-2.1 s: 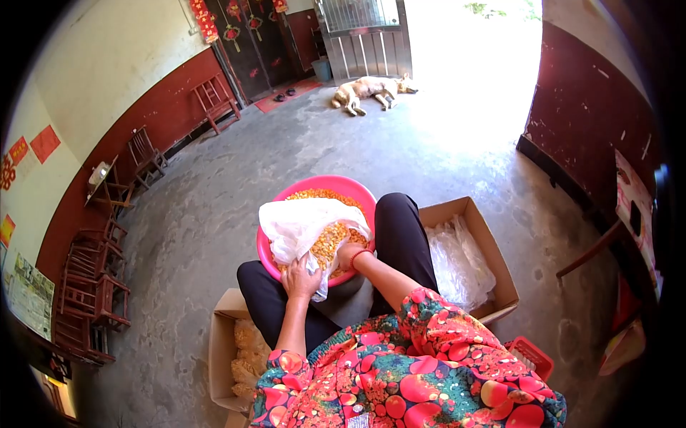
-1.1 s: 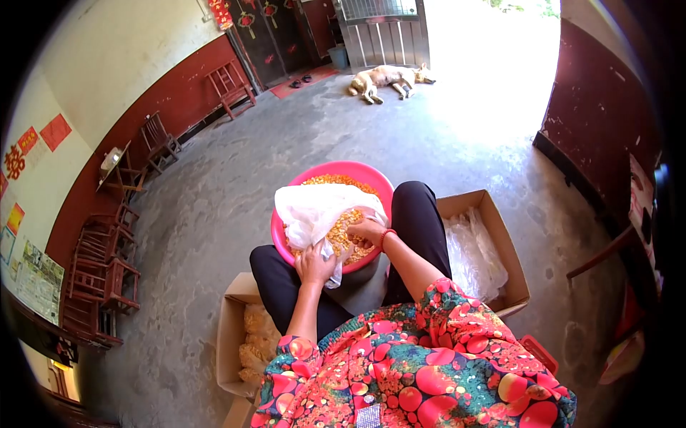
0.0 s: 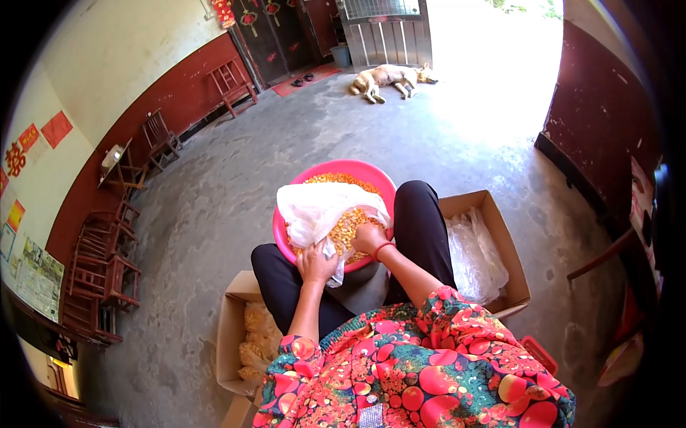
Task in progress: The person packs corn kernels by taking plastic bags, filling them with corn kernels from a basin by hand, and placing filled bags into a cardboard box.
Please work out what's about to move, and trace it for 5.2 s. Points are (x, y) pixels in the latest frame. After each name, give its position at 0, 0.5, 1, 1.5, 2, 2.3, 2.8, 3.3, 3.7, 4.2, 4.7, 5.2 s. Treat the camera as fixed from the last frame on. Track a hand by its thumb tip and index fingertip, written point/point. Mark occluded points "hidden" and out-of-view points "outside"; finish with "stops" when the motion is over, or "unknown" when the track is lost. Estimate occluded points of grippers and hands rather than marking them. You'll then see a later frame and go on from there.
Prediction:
right hand: (354, 240)/(362, 238) (359, 249)/(362, 246) (349, 252)/(356, 249) (350, 228)/(353, 234) (348, 217)/(346, 217) (351, 229)/(352, 232) (362, 251)/(367, 244) (354, 253)/(359, 247) (350, 227)/(350, 229) (351, 229)/(346, 224) (355, 240)/(361, 240) (358, 255)/(363, 249)

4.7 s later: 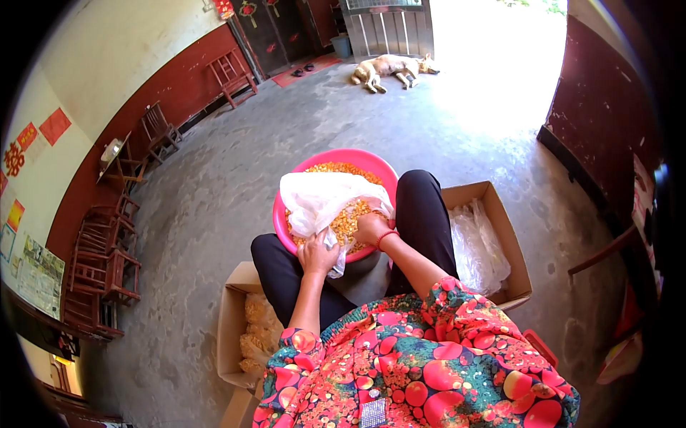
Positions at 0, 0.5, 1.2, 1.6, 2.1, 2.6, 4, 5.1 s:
right hand: (356, 230)/(363, 230) (359, 245)/(365, 239) (350, 219)/(350, 217) (356, 216)/(355, 211) (352, 226)/(358, 230) (363, 245)/(365, 239) (354, 205)/(350, 210) (357, 251)/(362, 243)

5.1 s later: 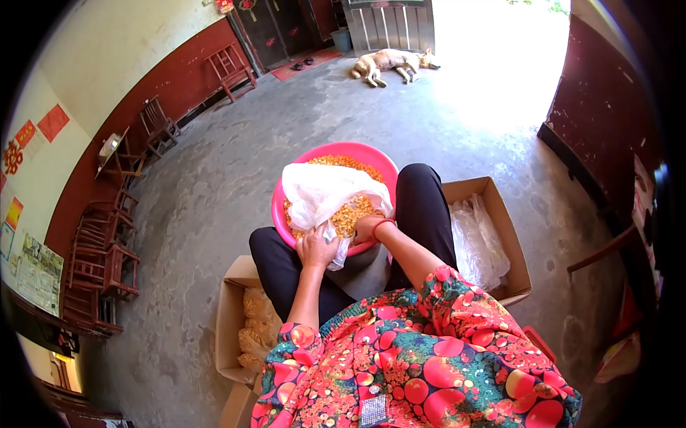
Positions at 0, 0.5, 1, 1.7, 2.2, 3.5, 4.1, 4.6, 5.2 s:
left hand: (335, 238)/(324, 221) (334, 238)/(323, 223) (332, 238)/(322, 223) (344, 234)/(325, 225) (347, 246)/(336, 244) (319, 221)/(313, 215) (343, 234)/(310, 209) (344, 240)/(328, 218) (340, 240)/(322, 217)
right hand: (356, 244)/(361, 237) (352, 238)/(359, 234) (345, 211)/(346, 205) (371, 207)/(367, 201) (376, 204)/(374, 200) (365, 176)/(362, 167) (351, 238)/(346, 228) (352, 217)/(355, 223) (352, 191)/(352, 198)

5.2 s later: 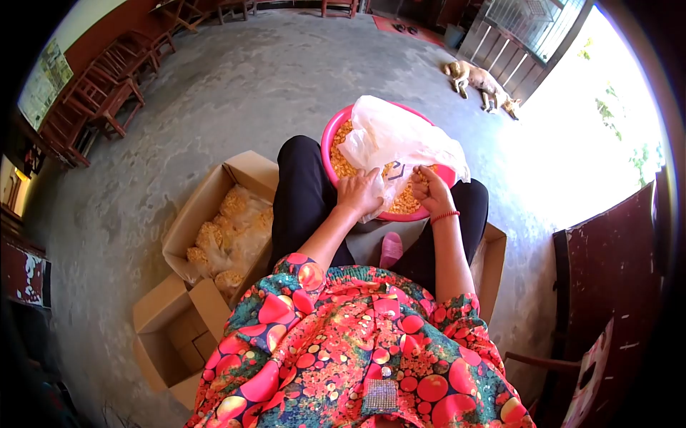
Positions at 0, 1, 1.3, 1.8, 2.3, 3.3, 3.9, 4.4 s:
right hand: (419, 166)/(416, 172) (391, 204)/(392, 196) (385, 207)/(386, 200) (411, 180)/(411, 186) (427, 158)/(420, 157) (396, 205)/(397, 199) (395, 197)/(397, 202) (417, 172)/(412, 177)

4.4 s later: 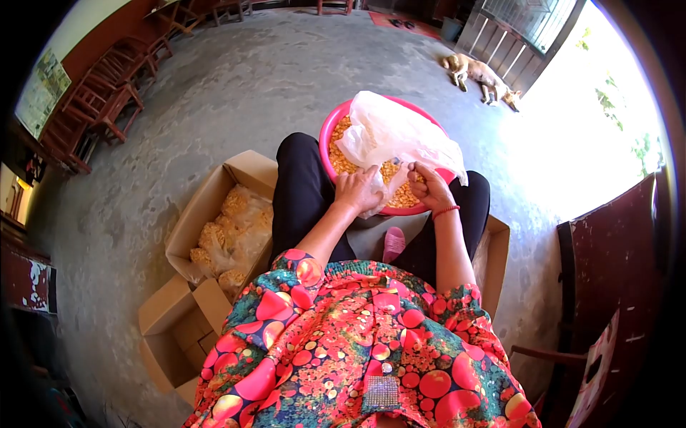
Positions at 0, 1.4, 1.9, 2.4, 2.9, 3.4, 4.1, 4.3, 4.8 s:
right hand: (416, 164)/(411, 170) (389, 200)/(396, 199) (386, 198)/(385, 196) (410, 172)/(406, 177) (421, 152)/(418, 151) (436, 157)/(427, 156) (398, 194)/(400, 197) (397, 194)/(397, 193) (383, 204)/(386, 199)

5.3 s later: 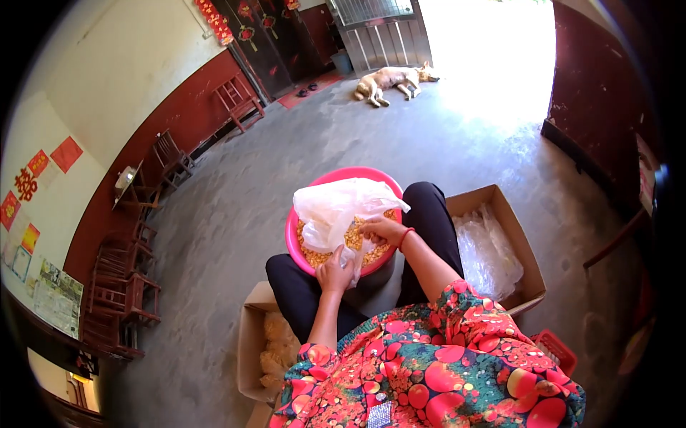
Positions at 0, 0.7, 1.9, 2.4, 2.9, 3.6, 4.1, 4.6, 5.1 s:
right hand: (361, 230)/(361, 234) (360, 225)/(357, 218) (362, 262)/(364, 259) (358, 246)/(360, 251) (367, 220)/(363, 223) (366, 217)/(361, 224) (372, 235)/(371, 231) (366, 223)/(360, 217) (372, 238)/(369, 237)

